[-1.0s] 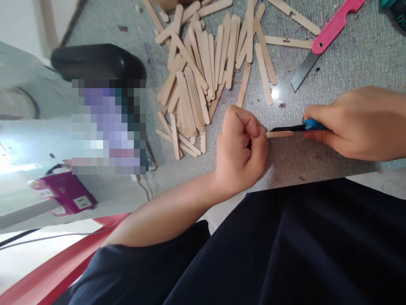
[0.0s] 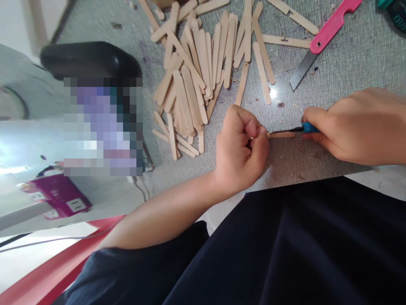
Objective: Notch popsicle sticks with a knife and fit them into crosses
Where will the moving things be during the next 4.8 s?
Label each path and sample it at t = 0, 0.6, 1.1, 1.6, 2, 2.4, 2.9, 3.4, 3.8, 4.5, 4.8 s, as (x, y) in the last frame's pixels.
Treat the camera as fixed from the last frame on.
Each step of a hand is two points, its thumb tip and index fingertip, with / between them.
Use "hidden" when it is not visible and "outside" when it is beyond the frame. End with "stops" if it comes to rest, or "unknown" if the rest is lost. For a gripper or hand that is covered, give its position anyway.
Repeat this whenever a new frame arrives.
blue utility knife: (312, 128) (314, 126) (315, 122) (314, 121) (315, 117) (314, 114) (314, 113) (318, 110) (321, 109) (321, 105) (317, 106)
wooden popsicle stick: (271, 136) (268, 135) (269, 131) (270, 131) (266, 125) (267, 123) (270, 124) (272, 125) (272, 125) (272, 121) (257, 95)
left hand: (264, 127)/(250, 136) (257, 129)/(245, 137) (256, 127)/(262, 118) (261, 128)/(266, 139) (257, 121)/(256, 134) (257, 121)/(258, 133) (257, 123)/(263, 131) (259, 126)/(265, 131) (259, 127)/(265, 130) (256, 123)/(265, 123) (245, 102)/(249, 114)
right hand: (313, 134)/(316, 133) (309, 132)/(318, 133) (303, 130)/(313, 132) (304, 130)/(316, 127) (305, 126)/(316, 123) (304, 125)/(315, 121) (303, 125)/(317, 121) (305, 125)/(326, 128) (306, 125)/(327, 127) (304, 123)/(325, 123) (303, 120)/(316, 117)

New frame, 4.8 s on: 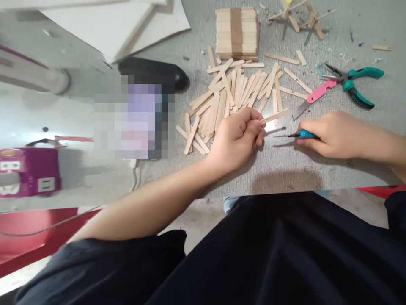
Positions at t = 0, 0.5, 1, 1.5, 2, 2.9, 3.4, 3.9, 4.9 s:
blue utility knife: (306, 135) (294, 140) (297, 135) stops
wooden popsicle stick: (268, 119) (269, 112) (280, 134) (270, 121) (267, 117) (265, 128) (266, 115) (265, 118) (269, 124)
teal and black needle-nose pliers: (348, 80) (348, 80) (348, 80) (348, 80) (351, 80) (353, 68) (285, 144) (285, 148) (287, 155)
left hand: (258, 122)/(259, 130) (261, 119)/(261, 133) (273, 144)/(278, 148) (267, 127)/(274, 132) (269, 128)/(267, 130) (260, 127)/(264, 135) (258, 125)/(258, 123) (260, 128)/(262, 123) unknown
right hand: (296, 142)/(305, 143) (284, 151)/(292, 134) (283, 142)/(275, 144) (287, 139)/(290, 143) (343, 100)/(367, 82) (351, 69)/(342, 78) (290, 138)/(282, 153) (289, 139)/(280, 154) (283, 145)/(278, 163)

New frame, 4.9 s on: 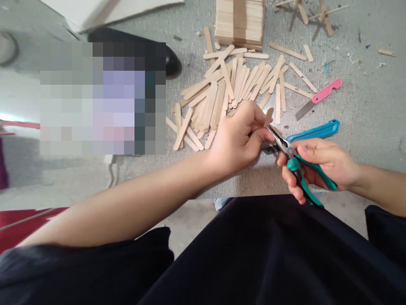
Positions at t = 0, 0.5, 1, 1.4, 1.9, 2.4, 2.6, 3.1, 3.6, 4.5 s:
blue utility knife: (304, 136) (304, 136) (304, 136) (300, 139) (325, 144) (320, 108) (312, 121) (301, 144) (299, 146) (294, 149)
wooden popsicle stick: (272, 123) (273, 126) (274, 122) (274, 120) (274, 125) (271, 136) (272, 137) (274, 134) (269, 130) (273, 127)
teal and black needle-nose pliers: (294, 158) (307, 167) (369, 102) (358, 99) stops
right hand: (288, 147)/(281, 165) (283, 135)/(293, 156) (365, 71)/(360, 95) (307, 133)/(306, 119) (309, 159)/(319, 150) (312, 114)/(311, 96) (304, 127)/(307, 127) (292, 151)/(299, 155) (290, 151)/(294, 154) (293, 152)/(291, 153)

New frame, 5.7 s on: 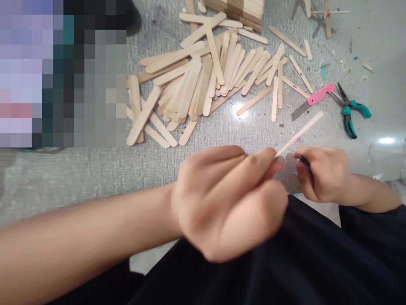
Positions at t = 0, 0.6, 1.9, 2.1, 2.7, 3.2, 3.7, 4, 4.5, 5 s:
blue utility knife: (307, 165) (281, 156) (273, 156) (272, 156) (271, 156) (273, 155) (292, 149) (293, 146) (287, 149) (299, 156)
wooden popsicle stick: (289, 144) (269, 141) (268, 143) (268, 143) (267, 144) (266, 144) (266, 133) stops
left hand: (269, 166)/(258, 178) (262, 149)/(268, 142) (262, 146)/(264, 148) (262, 147)/(264, 149) (264, 149)/(263, 149) (264, 149)/(261, 150) (262, 142)/(252, 159) (267, 140)/(254, 158) (268, 142)/(258, 160) (275, 135)/(264, 148)
right hand: (299, 164)/(288, 161) (294, 169)/(286, 166) (289, 168)/(281, 168) (289, 169)/(280, 167) (291, 168)/(285, 170) (296, 161)/(286, 164) (302, 143)/(285, 145) (298, 139)/(282, 141) (297, 142)/(292, 151) (279, 155)/(292, 165)

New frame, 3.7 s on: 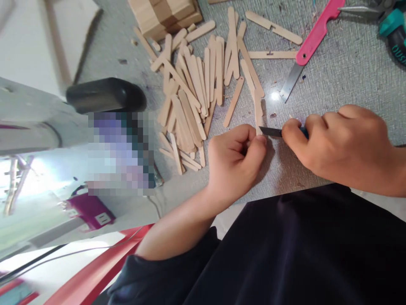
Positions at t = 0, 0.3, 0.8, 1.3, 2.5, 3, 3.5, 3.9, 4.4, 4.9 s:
blue utility knife: (303, 132) (301, 130) (296, 134) (307, 143) (295, 135) (294, 132) (292, 130) (298, 135) (293, 131) (293, 130)
wooden popsicle stick: (259, 129) (252, 128) (255, 131) (252, 130) (261, 134) (261, 133) (259, 130) (268, 135) (260, 130) (260, 130)
left hand: (260, 140)/(252, 162) (260, 138)/(250, 163) (260, 141)/(254, 164) (262, 132)/(257, 150) (258, 139)/(262, 156) (257, 138)/(265, 152) (255, 136)/(263, 150) (262, 144)/(265, 157) (254, 135)/(263, 151) (256, 134)/(265, 150)
right hand: (312, 122)/(296, 128) (300, 121)/(289, 126) (306, 122)/(305, 134) (276, 152)/(304, 155) (290, 138)/(306, 132) (290, 137)/(309, 128) (283, 137)/(304, 122) (292, 142)/(313, 136) (288, 136)/(307, 126) (289, 135)/(307, 126)

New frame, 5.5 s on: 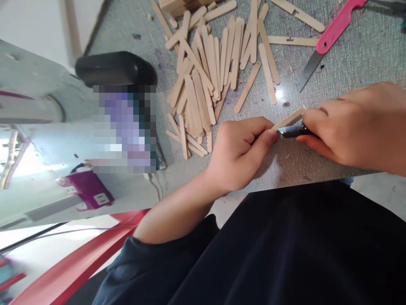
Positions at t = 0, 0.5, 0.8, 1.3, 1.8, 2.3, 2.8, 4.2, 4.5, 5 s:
blue utility knife: (306, 130) (304, 126) (304, 126) (306, 129) (305, 126) (305, 128) (305, 124) (322, 123) (326, 147) (327, 149)
wooden popsicle stick: (277, 127) (272, 122) (273, 121) (276, 124) (273, 120) (275, 122) (272, 118) (260, 110) (269, 115) (276, 119)
left hand: (276, 132)/(273, 149) (270, 127)/(270, 145) (267, 126)/(271, 146) (273, 130)/(274, 145) (266, 125)/(274, 144) (272, 130)/(272, 146) (266, 123)/(273, 142) (259, 117)/(264, 135) (267, 124)/(268, 141) (266, 125)/(272, 142)
right hand: (304, 133)/(325, 128) (294, 131)/(315, 123) (295, 132)/(316, 121) (301, 133)/(322, 133) (294, 131)/(318, 130) (299, 132)/(319, 132) (294, 130)/(316, 127) (300, 127)/(324, 138) (283, 120)/(322, 159) (276, 123)/(318, 158)

